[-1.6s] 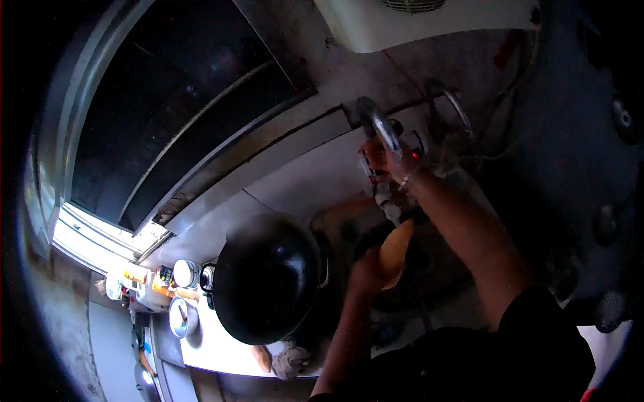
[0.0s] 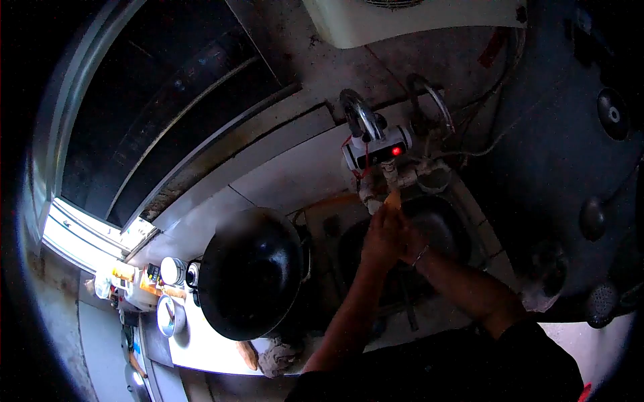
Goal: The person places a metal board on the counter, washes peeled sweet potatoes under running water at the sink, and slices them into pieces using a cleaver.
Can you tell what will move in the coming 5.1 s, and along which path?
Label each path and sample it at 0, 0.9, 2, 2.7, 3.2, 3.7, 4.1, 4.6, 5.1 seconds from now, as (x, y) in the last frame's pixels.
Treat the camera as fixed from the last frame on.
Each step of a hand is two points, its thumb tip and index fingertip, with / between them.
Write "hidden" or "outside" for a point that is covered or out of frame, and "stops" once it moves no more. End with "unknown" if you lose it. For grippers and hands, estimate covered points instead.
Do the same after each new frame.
thick tapered peeled sweet potato: (393, 213) (396, 200) (397, 211) (389, 209) (391, 211) (391, 209) (393, 198) (394, 209) (393, 205)
left hand: (403, 228)/(393, 209) (406, 221)/(393, 200) (405, 239)/(384, 204) (403, 234)/(383, 203) (406, 243)/(377, 205) (402, 241)/(375, 203) (400, 228)/(397, 197) (408, 230)/(378, 194) (399, 227)/(379, 200)
right hand: (398, 218)/(382, 215) (405, 203)/(389, 201) (401, 192)/(388, 196) (399, 187)/(381, 189) (399, 189)/(380, 194) (398, 187)/(383, 191) (397, 181)/(382, 188) (383, 185)/(378, 193) (405, 170)/(394, 178)

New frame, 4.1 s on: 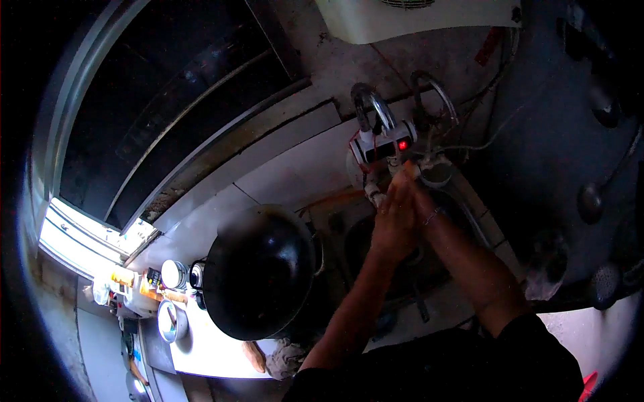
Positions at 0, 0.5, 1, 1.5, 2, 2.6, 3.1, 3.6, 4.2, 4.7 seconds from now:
thick tapered peeled sweet potato: (402, 189) (406, 195) (405, 189) (408, 187) (404, 197) (403, 205) (388, 223) (324, 330) outside outside
left hand: (411, 217)/(408, 187) (419, 219)/(389, 185) (409, 217)/(389, 191) (416, 220)/(397, 186) (412, 224)/(387, 194) (406, 238)/(390, 200) (397, 252)/(377, 216) (360, 319)/(342, 288) outside outside
right hand: (405, 172)/(390, 180) (393, 176)/(387, 185) (413, 162)/(401, 171) (412, 174)/(395, 176) (395, 171)/(391, 173) (395, 168)/(393, 174) (399, 189)/(390, 191) (390, 232)/(386, 231) (359, 307)/(358, 299) (286, 372)/(283, 368)

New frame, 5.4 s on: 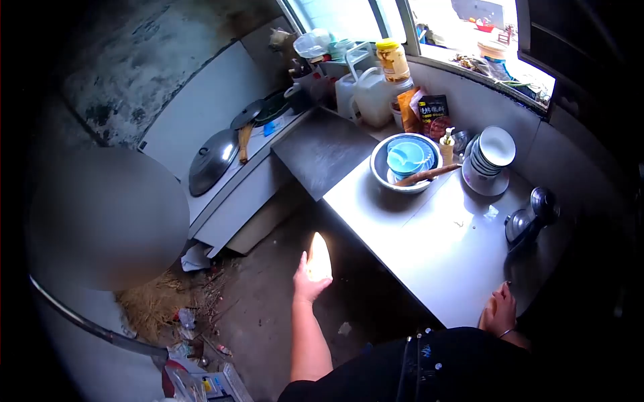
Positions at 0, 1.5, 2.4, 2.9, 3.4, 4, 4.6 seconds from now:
thick tapered peeled sweet potato: (319, 259) (322, 170) stops
long slender peeled sweet potato: (493, 307) (499, 300) outside outside outside (589, 369) hidden
left hand: (330, 279)/(304, 252) (325, 184)/(311, 165) (444, 327)/(449, 323) outside outside (577, 386)/(586, 368) unknown
right hand: (490, 308)/(496, 295) (487, 304)/(509, 291) outside outside unknown

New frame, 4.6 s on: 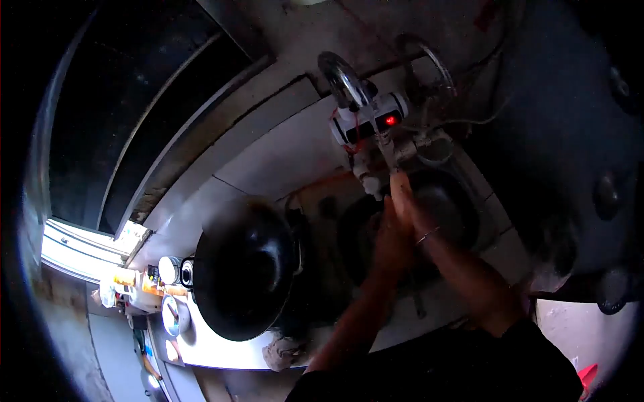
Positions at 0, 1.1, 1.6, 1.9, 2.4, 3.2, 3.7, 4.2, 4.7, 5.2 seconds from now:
long slender peeled sweet potato: (401, 201) (421, 204) (415, 195) (410, 207) (390, 212) (389, 231) (398, 226) (399, 226) (404, 226) (409, 223)
left hand: (412, 224)/(387, 201) (415, 231)/(400, 212) (415, 214)/(402, 191) (415, 236)/(391, 204) (390, 244)/(370, 222) (385, 260)/(366, 226) (393, 257)/(370, 220) (395, 259)/(371, 223) (399, 258)/(377, 223) (404, 249)/(385, 218)
right hand: (404, 190)/(394, 195) (431, 175)/(420, 173) (414, 172)/(409, 175) (414, 185)/(406, 186) (399, 174)/(403, 164) (357, 109)/(360, 95) (383, 95)/(371, 83) (389, 73)/(380, 74) (389, 70)/(381, 71) (430, 175)/(427, 172)

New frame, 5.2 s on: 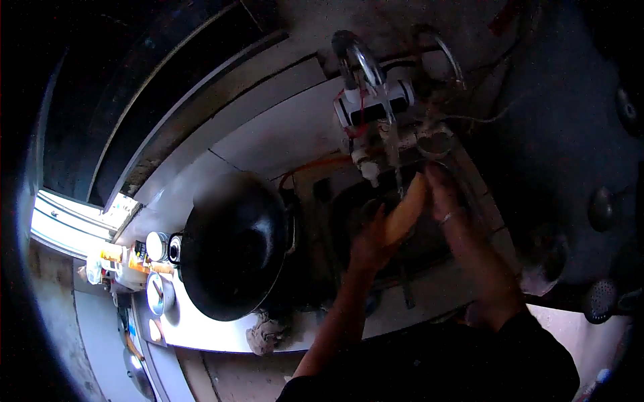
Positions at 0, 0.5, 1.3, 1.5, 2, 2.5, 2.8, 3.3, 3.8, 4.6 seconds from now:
long slender peeled sweet potato: (406, 211) (414, 219) (373, 240) (362, 255) (332, 287) (287, 344) outside outside outside outside
left hand: (399, 237)/(382, 204) (406, 246)/(400, 217) (378, 268)/(358, 238) (367, 287)/(349, 258) (335, 313)/(324, 291) (296, 367)/(281, 345) outside outside outside outside
right hand: (430, 166)/(426, 163) (419, 189)/(412, 189) (414, 108)/(411, 94) (398, 78)/(392, 64) (382, 92)/(381, 81) (408, 125)/(403, 117) (387, 302)/(390, 299) (325, 357)/(324, 349) (249, 374)/(250, 368) (195, 370)/(197, 365)

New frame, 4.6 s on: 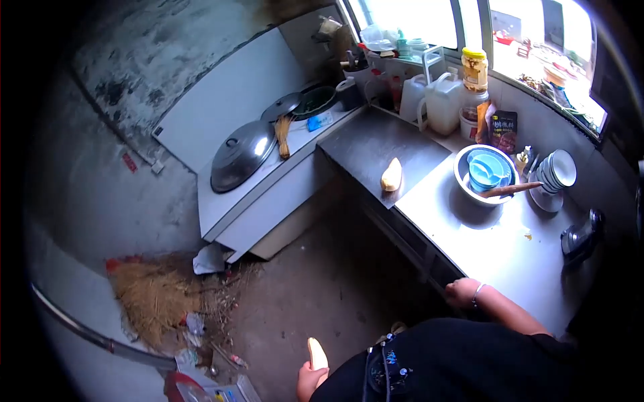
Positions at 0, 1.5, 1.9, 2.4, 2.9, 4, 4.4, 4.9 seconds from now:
long slender peeled sweet potato: (318, 361) (359, 147) (346, 143) (348, 146) (347, 146) (347, 148) (351, 143) (405, 180)
steel cleaver: hidden (349, 58) (349, 58) (349, 58) (348, 58) (333, 58) (365, 114) (326, 293)
left hand: (329, 369)/(320, 365) (350, 154)/(356, 146) (336, 149)/(345, 143) (336, 153)/(345, 148) (336, 151)/(344, 147) (336, 153)/(344, 148) (342, 150)/(347, 145) (384, 183)/(400, 178)
right hand: (448, 303)/(448, 295) (379, 161)/(381, 161) (358, 113)/(363, 113) (349, 65)/(357, 61) (347, 58)/(356, 59) (334, 55)/(341, 53) (333, 144)/(339, 141) (274, 292)/(299, 322)

